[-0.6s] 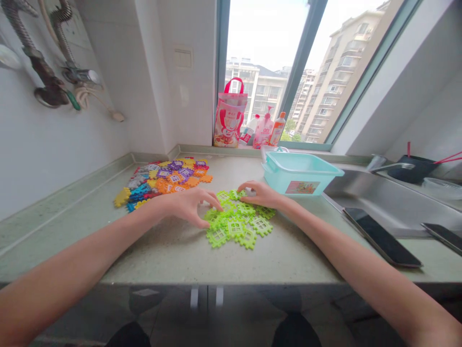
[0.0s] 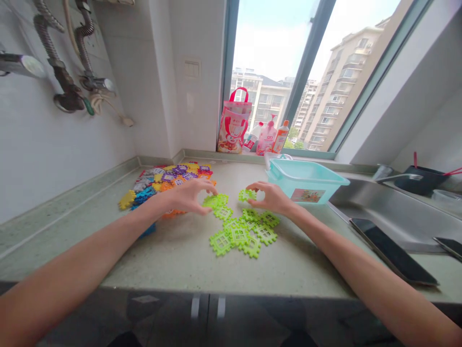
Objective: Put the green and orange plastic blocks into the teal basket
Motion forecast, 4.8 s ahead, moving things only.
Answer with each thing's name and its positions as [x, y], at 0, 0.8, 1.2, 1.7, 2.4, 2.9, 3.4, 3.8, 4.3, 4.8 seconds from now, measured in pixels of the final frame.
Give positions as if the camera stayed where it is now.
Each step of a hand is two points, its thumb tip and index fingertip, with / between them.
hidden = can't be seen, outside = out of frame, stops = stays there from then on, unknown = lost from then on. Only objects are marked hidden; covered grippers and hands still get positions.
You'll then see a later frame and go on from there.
stack of green plastic blocks: [248, 195] [251, 214] [253, 209] [250, 214] [253, 207] [244, 219] [246, 216] [274, 203] [272, 213] [261, 209]
stack of green plastic blocks: [215, 201] [218, 198] [222, 210] [217, 204] [223, 237] [216, 215] [220, 210] [240, 217] [235, 216] [247, 244]
left hand: [210, 212]/[218, 200] [218, 203]/[222, 193] [217, 217]/[227, 205] [216, 212]/[222, 200] [218, 254]/[230, 230] [212, 224]/[225, 212] [220, 218]/[227, 208] [243, 227]/[248, 214] [235, 225]/[235, 214] [251, 265]/[256, 239]
right hand: [250, 201]/[247, 192] [257, 221]/[248, 209] [259, 217]/[248, 205] [252, 222]/[245, 208] [254, 214]/[250, 201] [244, 230]/[239, 215] [247, 224]/[241, 210] [276, 211]/[269, 200] [277, 222]/[266, 206] [268, 219]/[259, 203]

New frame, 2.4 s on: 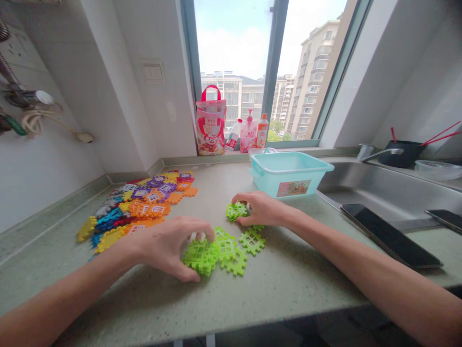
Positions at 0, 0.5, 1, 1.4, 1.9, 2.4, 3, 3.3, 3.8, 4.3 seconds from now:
stack of green plastic blocks: [237, 211] [225, 228] [227, 225] [257, 204] [257, 215] [245, 213] [250, 210] [253, 237] [232, 212] [234, 211]
stack of green plastic blocks: [201, 255] [193, 229] [198, 222] [221, 227] [216, 226] [229, 260] [200, 216] [199, 217] [203, 217] [210, 222]
left hand: [195, 280]/[209, 245] [189, 242]/[204, 224] [199, 232]/[207, 218] [226, 238]/[231, 221] [217, 236]/[217, 223] [236, 285]/[240, 250] [207, 223]/[199, 215] [208, 224]/[199, 215] [211, 225]/[206, 214] [216, 234]/[211, 221]
right hand: [239, 220]/[232, 205] [225, 242]/[219, 225] [229, 234]/[220, 219] [260, 213]/[252, 201] [264, 225]/[251, 208] [253, 222]/[243, 206] [250, 219]/[244, 204] [261, 253]/[245, 235] [232, 221]/[227, 208] [234, 221]/[225, 210]

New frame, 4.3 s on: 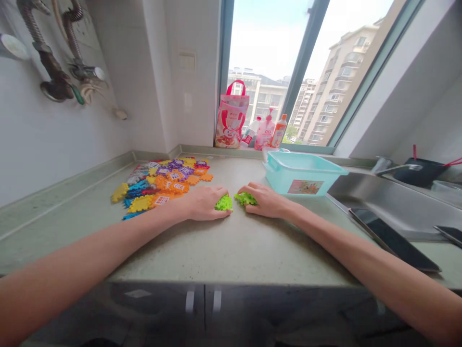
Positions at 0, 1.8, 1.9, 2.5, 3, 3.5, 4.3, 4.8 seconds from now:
stack of green plastic blocks: [224, 203] [222, 212] [222, 212] [221, 212] [235, 208] [227, 209] [286, 146] hidden
left hand: [229, 214]/[225, 203] [230, 225]/[227, 210] [230, 225]/[227, 209] [230, 225]/[227, 209] [244, 227]/[242, 185] [251, 340]/[292, 340] [277, 313]/[306, 276] [278, 310]/[306, 275]

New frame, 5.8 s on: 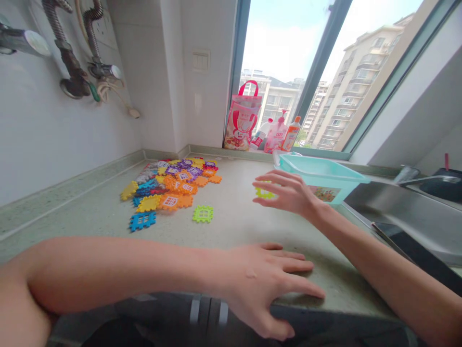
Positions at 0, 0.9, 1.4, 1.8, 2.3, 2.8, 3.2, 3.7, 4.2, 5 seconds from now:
green plastic block: [203, 214] [211, 215] [296, 153] hidden hidden hidden hidden hidden hidden hidden
orange block with white sticker: hidden hidden hidden hidden hidden [210, 194] [226, 208] [240, 202] [241, 203] [237, 201]
purple block with white sticker: hidden hidden hidden hidden hidden hidden hidden [187, 183] [207, 190] [200, 192]
left hand: [296, 337]/[330, 298] [297, 336]/[328, 297] [300, 338]/[328, 298] [295, 324]/[320, 297] [178, 173]/[178, 175] [199, 197]/[194, 198] [208, 189]/[209, 188] [187, 176]/[190, 177] [199, 190]/[205, 183] [169, 216]/[170, 203]
right hand: [257, 197]/[255, 188] [218, 232]/[209, 217] [291, 163]/[288, 156] [282, 172]/[278, 169] [250, 206]/[243, 196] [250, 206]/[241, 199] [236, 242]/[219, 214] [243, 225]/[232, 213] [243, 225]/[231, 214] [197, 245]/[184, 209]

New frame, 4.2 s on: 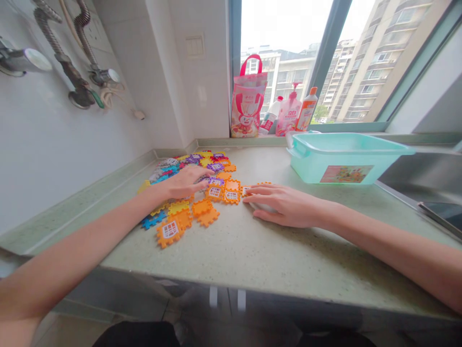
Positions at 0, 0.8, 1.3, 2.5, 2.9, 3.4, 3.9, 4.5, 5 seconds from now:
orange block with white sticker: [170, 230] [170, 230] [170, 230] [202, 231] stops
orange block with white sticker: [248, 192] [237, 190] [237, 190] [237, 190] hidden hidden hidden hidden hidden
plain orange block: [207, 217] [207, 217] [208, 205] hidden [246, 215] stops
plain orange block: [202, 207] [202, 207] [201, 202] hidden [222, 207] stops
purple block with white sticker: [216, 182] [206, 184] hidden [201, 178] [205, 178] [210, 179] [210, 180] [203, 181] [198, 182]
left hand: [208, 183]/[214, 175] [181, 210]/[181, 197] [186, 200]/[186, 193] [207, 185]/[216, 179] [213, 188]/[222, 180] [218, 187]/[221, 166] [219, 191]/[218, 180] [215, 182]/[213, 180] [190, 167]/[195, 166]
right hand: [254, 215]/[242, 205] [207, 237]/[192, 202] [201, 215]/[194, 198] [194, 237]/[207, 228] [226, 186]/[221, 186] [228, 185]/[227, 186] [230, 182]/[227, 180] [233, 179]/[226, 169] [211, 172]/[209, 164]

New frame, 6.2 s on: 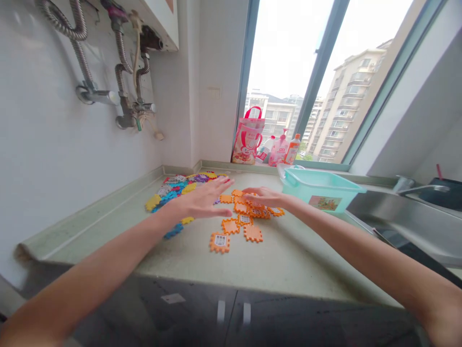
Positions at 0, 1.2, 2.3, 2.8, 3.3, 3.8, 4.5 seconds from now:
orange block with white sticker: [220, 243] [230, 232] [227, 227] [226, 230] [227, 217] [232, 213] [234, 201]
plain orange block: [230, 227] [230, 227] [230, 227] [230, 227] [234, 213] hidden hidden
left hand: [232, 217]/[236, 186] [231, 233]/[226, 219] [228, 239]/[228, 217] [227, 242]/[222, 223] [228, 226]/[222, 214] [234, 221]/[226, 211] [236, 209]/[238, 198]
right hand: [244, 198]/[241, 196] [284, 218]/[273, 209] [271, 216]/[266, 212] [273, 223]/[269, 219] [271, 227]/[266, 222] [272, 216]/[269, 209] [275, 222]/[269, 213]

